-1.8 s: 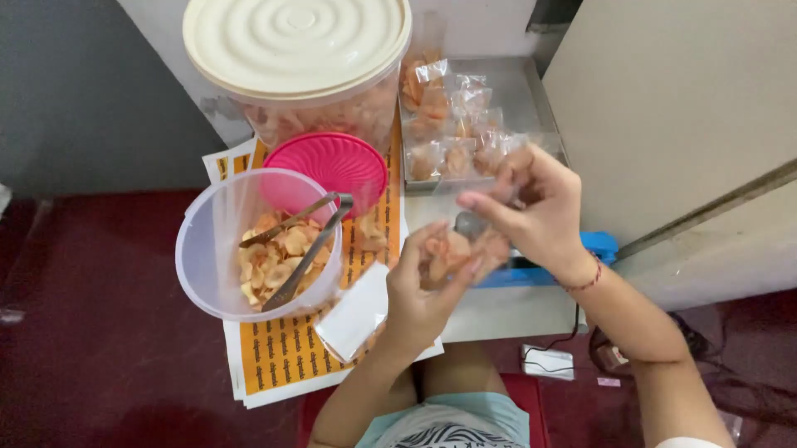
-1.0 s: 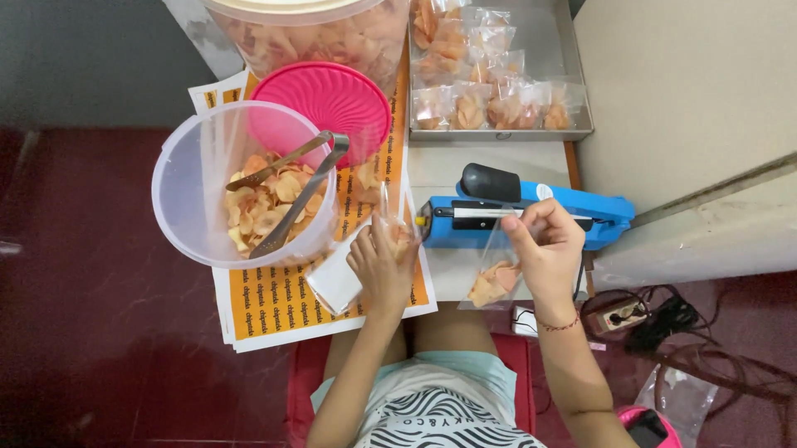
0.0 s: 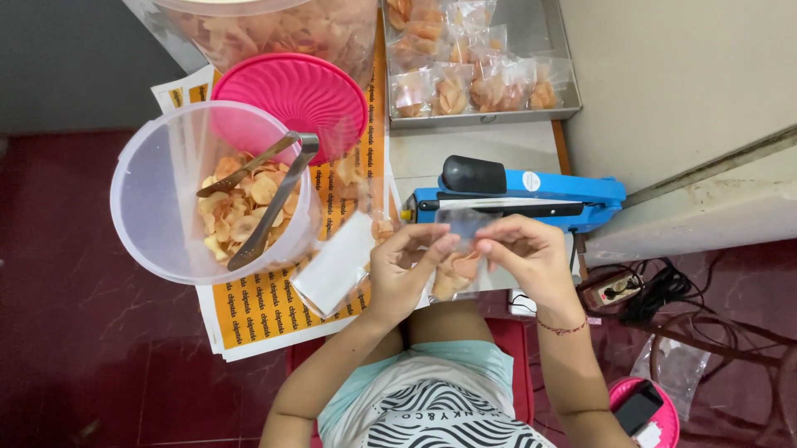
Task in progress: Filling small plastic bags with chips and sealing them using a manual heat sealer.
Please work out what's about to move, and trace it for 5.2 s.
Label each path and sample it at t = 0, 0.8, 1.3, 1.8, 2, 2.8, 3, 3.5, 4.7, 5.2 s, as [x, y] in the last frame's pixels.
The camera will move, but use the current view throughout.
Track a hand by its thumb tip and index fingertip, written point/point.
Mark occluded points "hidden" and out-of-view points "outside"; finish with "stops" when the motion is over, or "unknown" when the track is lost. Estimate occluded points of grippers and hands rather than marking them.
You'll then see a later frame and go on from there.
small clear bag of chips: [457, 264] [460, 282] [456, 281] [450, 282] [448, 279] [477, 252] [484, 243] [496, 243] stops
left hand: [446, 239]/[445, 225] [449, 253]/[453, 238] [458, 259]/[451, 237] [451, 252]/[454, 246] [445, 249]/[450, 247] [485, 244]/[495, 253] [494, 226]/[499, 246] [510, 215]/[511, 234] [504, 212]/[508, 234] [503, 217]/[506, 237]
right hand: [478, 245]/[479, 233] [499, 236]/[479, 227] [462, 250]/[469, 243] [456, 259]/[464, 257] [464, 259]/[471, 258] [501, 224]/[501, 214] [520, 148]/[513, 158] [418, 147]/[414, 168] [418, 148]/[410, 167] [415, 154]/[408, 171]

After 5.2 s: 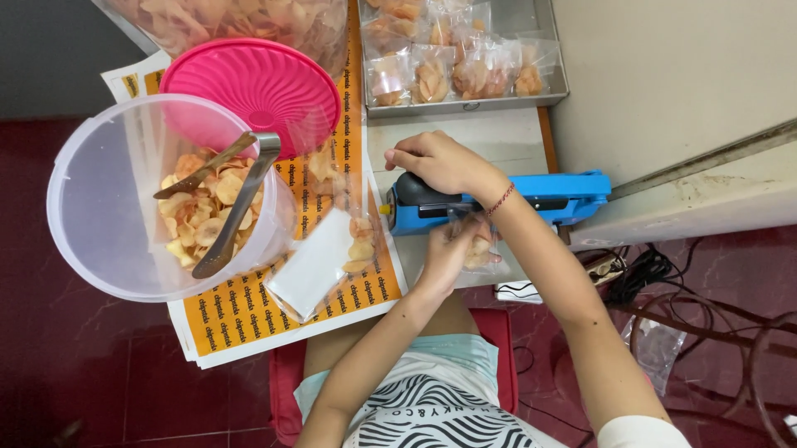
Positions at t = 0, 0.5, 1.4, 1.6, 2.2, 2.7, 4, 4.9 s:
right hand: [391, 150]/[384, 168] [388, 151]/[388, 171] [396, 158]/[393, 175] [400, 160]/[396, 176] [404, 162]/[398, 173] stops

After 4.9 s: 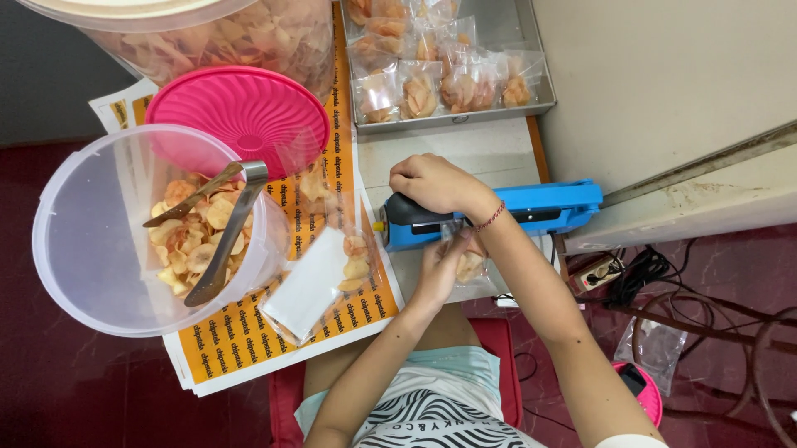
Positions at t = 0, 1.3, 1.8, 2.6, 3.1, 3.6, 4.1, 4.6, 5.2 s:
small clear bag of chips: [470, 260] [466, 262] [456, 293] [434, 343] [430, 346] [429, 339] stops
blue heat sealer with black handle: [492, 212] [492, 218] [484, 228] stops
left hand: [472, 220]/[475, 246] [474, 231]/[480, 249] [477, 308]/[474, 305] [473, 356]/[468, 329] [427, 339]/[432, 323] [419, 332]/[424, 324] [413, 322]/[418, 318] [412, 326]/[420, 322] [406, 320]/[416, 318]
right hand: [393, 178]/[390, 187] [400, 165]/[392, 184] [427, 127]/[426, 147] [463, 330]/[454, 313] [453, 342]/[443, 309] [436, 332]/[441, 323] [446, 326]/[467, 318] [442, 319]/[446, 316] [450, 318]/[462, 322]

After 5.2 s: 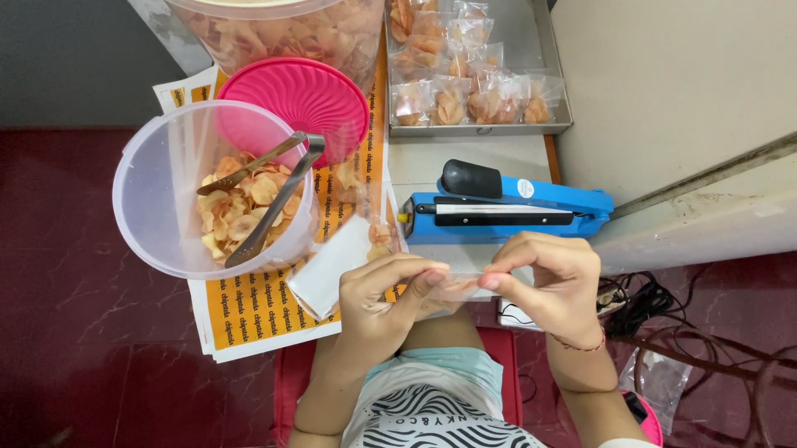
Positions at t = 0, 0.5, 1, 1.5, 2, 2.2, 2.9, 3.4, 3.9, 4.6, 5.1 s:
small clear bag of chips: [453, 290] [448, 286] [448, 294] [448, 297] [454, 300] [444, 307] [443, 305] [438, 300] [454, 257] outside outside
left hand: [439, 269]/[447, 269] [433, 266]/[440, 263] [424, 276]/[434, 266] [416, 286]/[433, 261] [429, 293]/[434, 269] [427, 283]/[426, 263] [431, 281]/[436, 257] [440, 285]/[442, 266] [422, 254]/[433, 239] [436, 109]/[451, 97] [426, 113]/[439, 104]
right hand: [476, 275]/[487, 278] [492, 265]/[474, 265] [493, 261]/[492, 263] [493, 259]/[492, 263] [494, 278]/[483, 260] [467, 344]/[466, 263] [544, 249]/[474, 266] [467, 279]/[465, 271] [487, 250]/[470, 234] outside [525, 46]/[527, 25]

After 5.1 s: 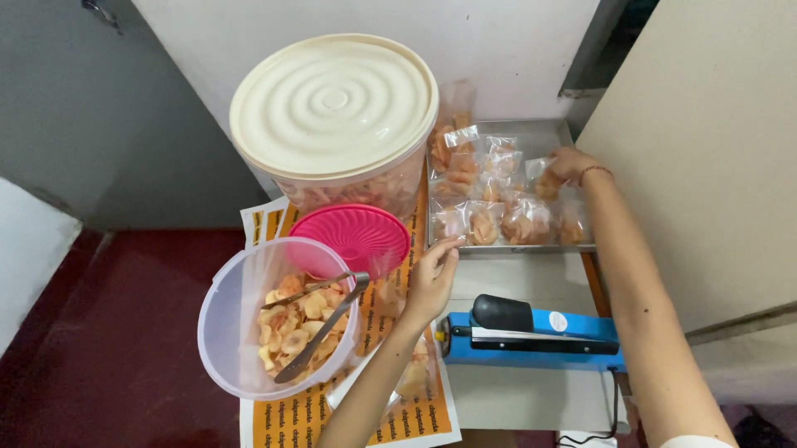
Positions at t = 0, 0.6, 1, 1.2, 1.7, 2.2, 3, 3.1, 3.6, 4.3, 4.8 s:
small clear bag of chips: [415, 371] [415, 371] [415, 371] [415, 371] [415, 371] [415, 372] [428, 416] [428, 421] [442, 446] stops
left hand: [455, 250]/[467, 241] [456, 250]/[465, 232] [448, 317]/[453, 299] [425, 352]/[433, 337] [409, 313]/[357, 285] [415, 342]/[387, 321] [413, 394]/[412, 392] [411, 397]/[409, 396] [428, 413]/[438, 395] [445, 431]/[432, 389] [453, 432]/[449, 407]
right hand: [549, 179]/[550, 160] [525, 189]/[535, 154] [462, 238]/[453, 211] [443, 318]/[419, 284] [449, 404]/[417, 369] [469, 422]/[435, 386] [444, 403]/[437, 376] [449, 396]/[440, 387] [461, 411]/[459, 395] [495, 413]/[473, 401] [458, 412]/[455, 414]

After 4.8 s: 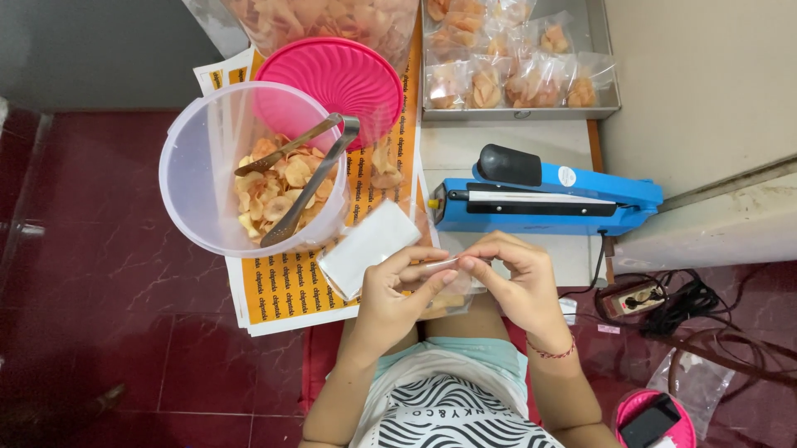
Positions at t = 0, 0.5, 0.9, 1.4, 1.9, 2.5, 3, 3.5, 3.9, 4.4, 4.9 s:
small clear bag of chips: [448, 287] [452, 292] [468, 285] [500, 261] [500, 264] [483, 255] [486, 251] [516, 237] [520, 234] [525, 233] [528, 234]
left hand: [454, 277]/[450, 256] [456, 266]/[458, 264] [456, 260]/[467, 262] [524, 256]/[516, 270] [514, 257]/[511, 272] [491, 244]/[490, 251] [497, 240]/[496, 253] [526, 219]/[527, 229] [523, 216]/[526, 223] [528, 213]/[530, 221] [530, 214]/[533, 218]
right hand: [460, 260]/[457, 261] [463, 275]/[470, 268] [492, 270]/[492, 268] [520, 241]/[522, 241] [517, 237]/[509, 238] [503, 253]/[503, 241] [509, 246]/[507, 248] [546, 97]/[541, 109] [483, 124]/[480, 139] [480, 129]/[474, 143] [475, 131]/[471, 144]

